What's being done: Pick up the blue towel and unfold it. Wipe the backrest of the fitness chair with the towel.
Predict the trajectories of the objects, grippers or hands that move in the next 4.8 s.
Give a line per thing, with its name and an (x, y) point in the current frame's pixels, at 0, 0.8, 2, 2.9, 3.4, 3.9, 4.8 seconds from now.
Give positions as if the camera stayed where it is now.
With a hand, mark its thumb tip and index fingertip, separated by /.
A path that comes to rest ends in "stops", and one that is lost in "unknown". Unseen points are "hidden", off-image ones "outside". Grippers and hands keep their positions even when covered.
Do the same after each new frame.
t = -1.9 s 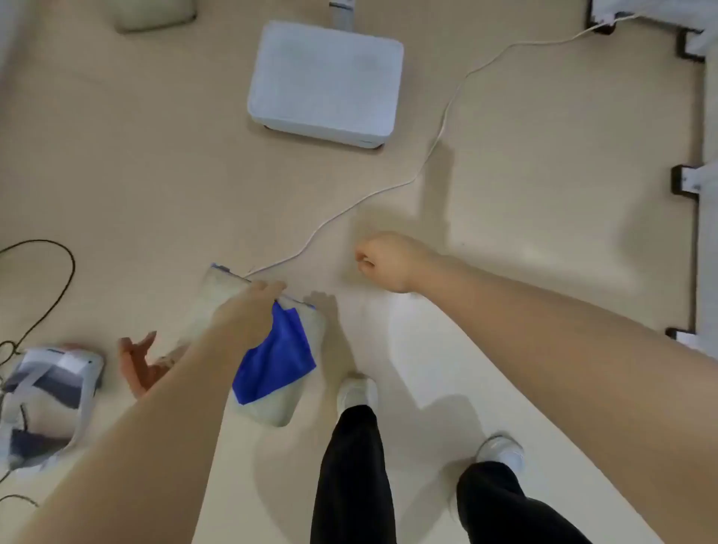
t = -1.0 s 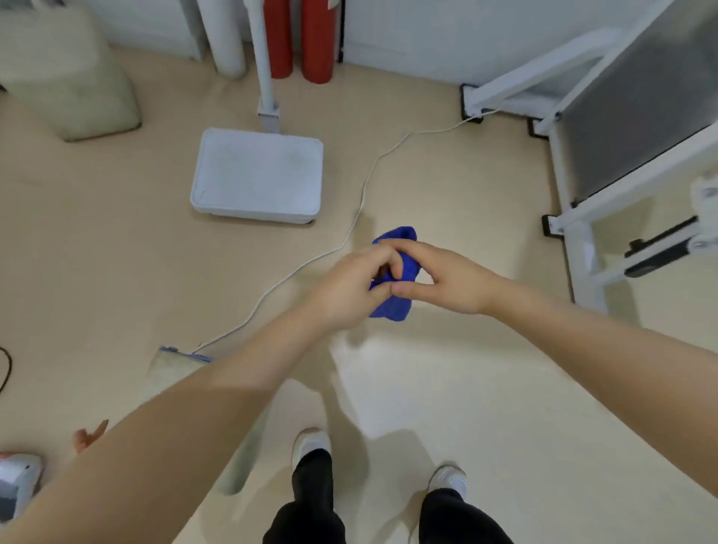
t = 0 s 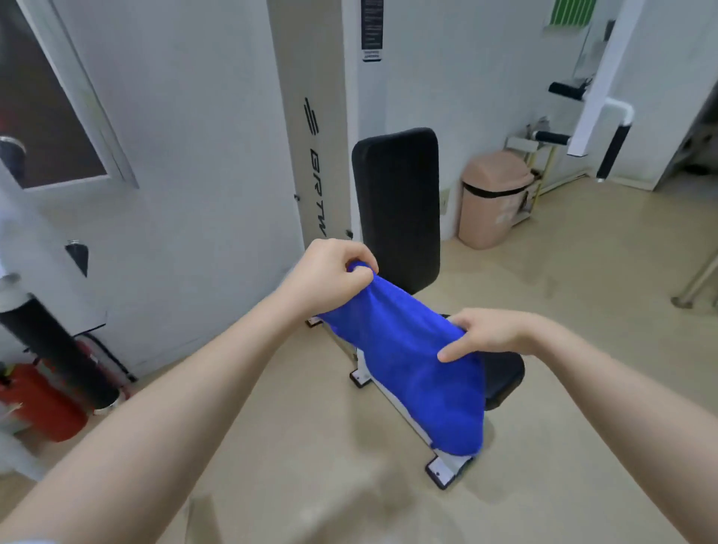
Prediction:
blue towel: (413, 359) (413, 171) (422, 115) (438, 138) (436, 121) (435, 118) (410, 127)
left hand: (355, 265)/(377, 272) (367, 171)/(369, 155) (383, 147)/(373, 142) (388, 141)/(376, 141) (385, 147)/(377, 139) (386, 146)/(370, 140) (372, 156)/(364, 139)
right hand: (438, 360)/(436, 359) (417, 164)/(420, 151) (386, 120)/(378, 128) (433, 131)/(433, 128) (429, 122)/(437, 114) (408, 119)/(400, 124) (406, 134)/(398, 128)

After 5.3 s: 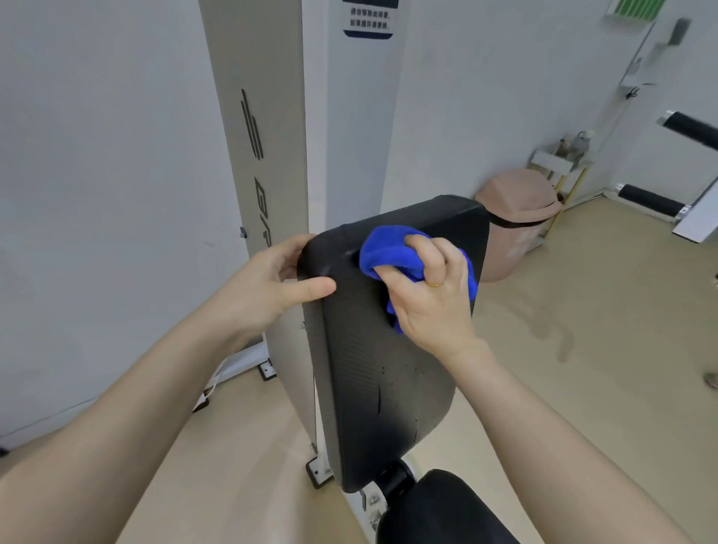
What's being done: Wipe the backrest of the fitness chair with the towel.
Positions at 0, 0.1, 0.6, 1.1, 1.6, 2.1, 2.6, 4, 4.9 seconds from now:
blue towel: (406, 260) (436, 251) (403, 255) (377, 288) (380, 340) (452, 282) (500, 270) (468, 281) (359, 384)
left hand: (332, 284)/(339, 243) (332, 284)/(340, 243) (334, 282)/(340, 242) (330, 288)/(318, 245) (325, 282)/(321, 250) (330, 280)/(318, 247) (333, 340)/(319, 315) (336, 347)/(326, 310) (331, 344)/(323, 315)
right hand: (407, 271)/(381, 254) (438, 257)/(418, 223) (404, 256)/(371, 247) (371, 296)/(327, 292) (353, 354)/(312, 350) (449, 299)/(436, 248) (496, 287)/(481, 234) (475, 289)/(471, 243) (354, 400)/(343, 352)

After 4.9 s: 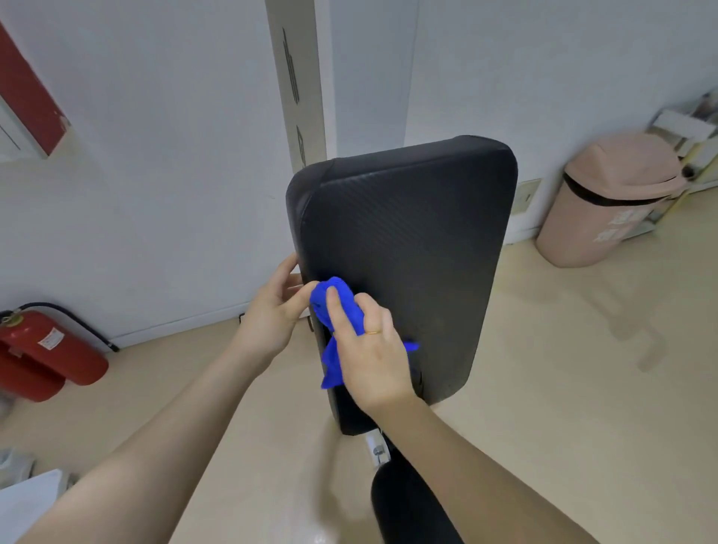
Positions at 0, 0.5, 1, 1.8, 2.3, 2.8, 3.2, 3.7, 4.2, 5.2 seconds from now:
blue towel: (342, 325) (352, 321) (410, 311) (438, 302) (451, 300) (385, 355) (470, 318) (351, 364) (340, 383) (382, 360)
left hand: (320, 282)/(319, 255) (318, 276)/(312, 249) (318, 276)/(310, 248) (337, 315)/(313, 270) (331, 320)/(314, 276) (328, 323)/(312, 278) (326, 322)/(312, 279) (325, 324)/(320, 280) (326, 323)/(322, 305) (327, 331)/(326, 303)
right hand: (338, 340)/(328, 290) (366, 311)/(379, 260) (436, 294)/(437, 267) (468, 286)/(463, 260) (477, 285)/(472, 261) (405, 339)/(390, 319) (503, 299)/(501, 274) (365, 339)/(353, 321) (349, 374)/(340, 357) (406, 354)/(398, 329)

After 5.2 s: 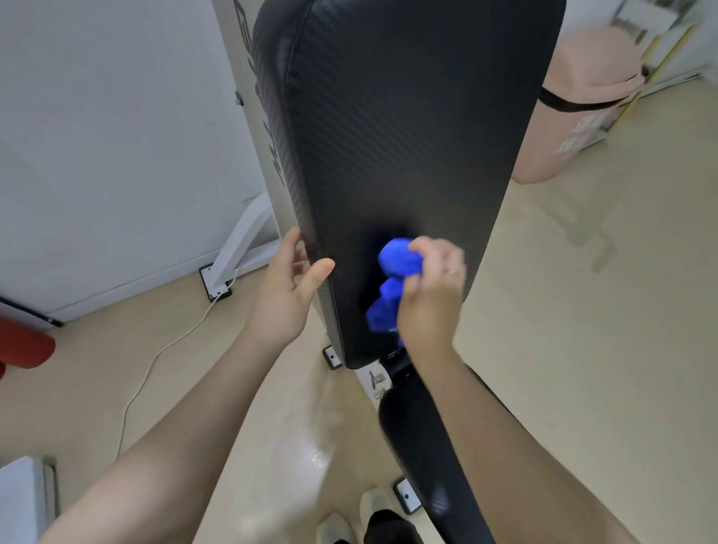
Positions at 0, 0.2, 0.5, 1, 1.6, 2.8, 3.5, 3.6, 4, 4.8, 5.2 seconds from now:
blue towel: (394, 283) (415, 248) (335, 317) (455, 250) (481, 249) (405, 311) (384, 322) (426, 294) (387, 332) (440, 315) (443, 323)
left hand: (326, 256)/(318, 223) (326, 257)/(316, 221) (325, 260)/(317, 225) (318, 262)/(298, 250) (344, 308)/(321, 266) (351, 337)/(325, 276) (344, 365)/(331, 303) (345, 363)/(330, 301) (351, 373)/(334, 307) (364, 353)/(322, 309) (366, 356)/(321, 311)
right hand: (421, 272)/(408, 245) (448, 233)/(447, 207) (339, 313)/(327, 298) (486, 248)/(476, 216) (482, 236)/(460, 226) (376, 341)/(380, 298) (397, 315)/(365, 312) (440, 295)/(411, 283) (398, 333)/(358, 333) (436, 314)/(411, 324) (441, 320)/(416, 326)

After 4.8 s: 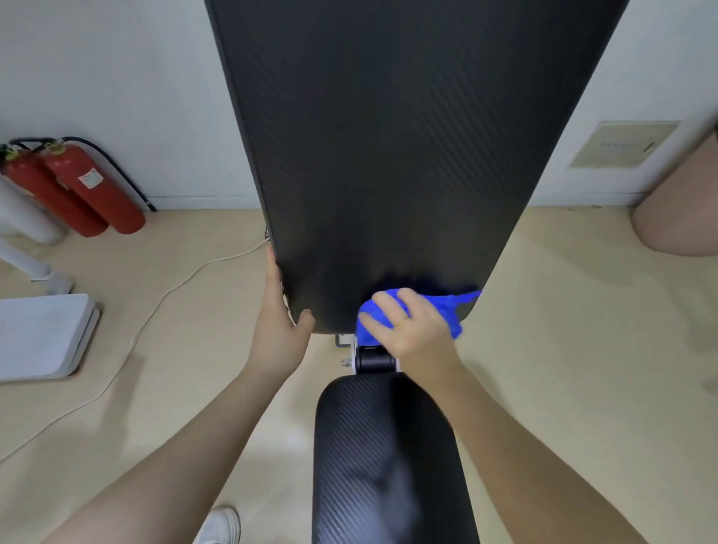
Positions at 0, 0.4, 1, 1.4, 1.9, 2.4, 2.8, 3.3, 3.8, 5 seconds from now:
blue towel: (413, 314) (417, 326) (428, 318) (374, 309) (310, 289) (292, 178) outside outside outside (531, 170)
left hand: (304, 310)/(272, 240) (307, 315)/(271, 243) (295, 313)/(282, 238) (240, 327)/(269, 286) (179, 278)/(207, 241) (130, 175)/(142, 134) (116, 46)/outside outside (366, 17)/outside (399, 176)/outside
right hand: (406, 309)/(379, 310) (414, 321)/(387, 317) (397, 317)/(399, 331) (353, 313)/(356, 332) (283, 323)/(265, 307) (217, 180)/(235, 182) outside outside outside (550, 153)/(530, 121)

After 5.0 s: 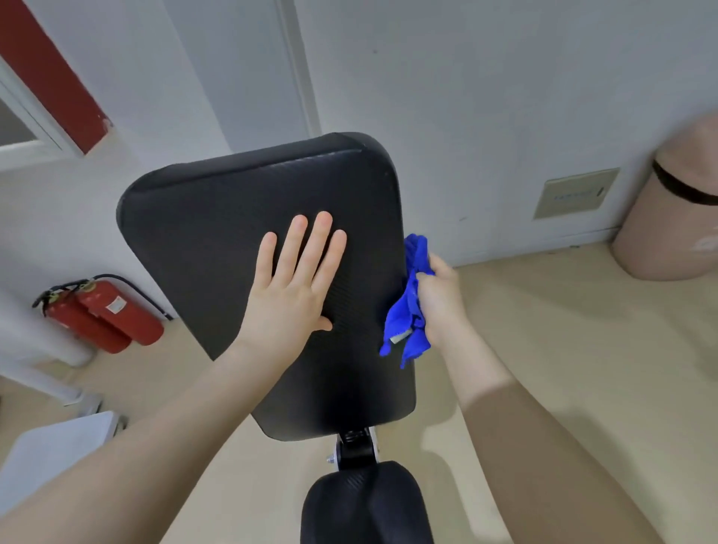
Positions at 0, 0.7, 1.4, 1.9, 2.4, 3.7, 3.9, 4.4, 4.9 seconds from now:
blue towel: (408, 303) (415, 354) (416, 396) (420, 374) (374, 437) (355, 395) (361, 378) (301, 354) (254, 403)
left hand: (310, 326)/(325, 230) (364, 369)/(388, 329) (358, 373)/(389, 339) (357, 373)/(391, 340) (358, 373)/(388, 350) (249, 399)/(229, 345) (242, 391)/(226, 339) (223, 399)/(230, 346) (228, 406)/(236, 353)
right hand: (419, 288)/(399, 269) (425, 344)/(408, 320) (430, 391)/(411, 368) (428, 361)/(415, 340) (392, 422)/(386, 410) (364, 385)/(377, 376) (366, 374)/(387, 355) (313, 342)/(320, 323) (264, 413)/(257, 384)

